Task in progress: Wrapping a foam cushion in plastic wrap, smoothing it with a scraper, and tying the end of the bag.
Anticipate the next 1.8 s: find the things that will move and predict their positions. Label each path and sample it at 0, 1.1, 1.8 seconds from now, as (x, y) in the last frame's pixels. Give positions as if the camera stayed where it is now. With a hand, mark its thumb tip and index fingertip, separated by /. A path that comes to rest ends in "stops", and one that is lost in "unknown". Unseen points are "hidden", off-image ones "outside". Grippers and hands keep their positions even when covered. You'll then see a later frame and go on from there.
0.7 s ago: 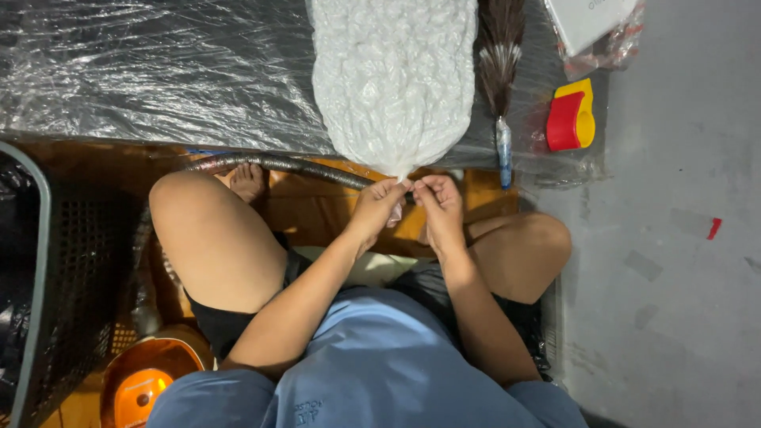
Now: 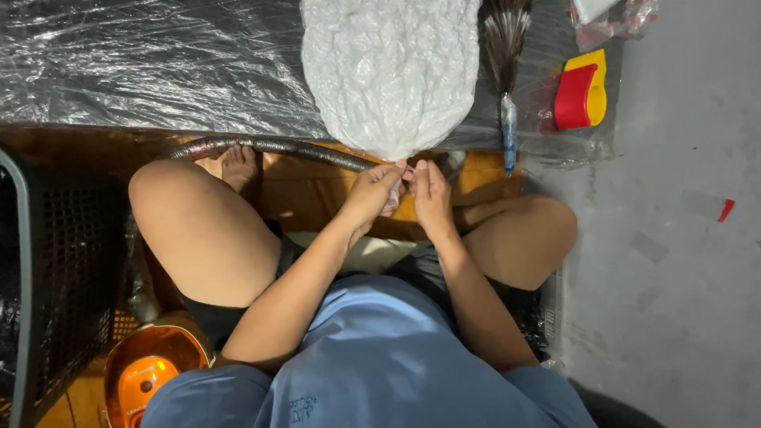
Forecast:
white foam cushion in plastic bag: (391, 64) (391, 62) (406, 51)
left hand: (402, 162)/(408, 179) (400, 169)/(402, 188) (403, 177)/(401, 197)
right hand: (424, 161)/(414, 181) (406, 162)/(400, 181) (413, 179)/(402, 160)

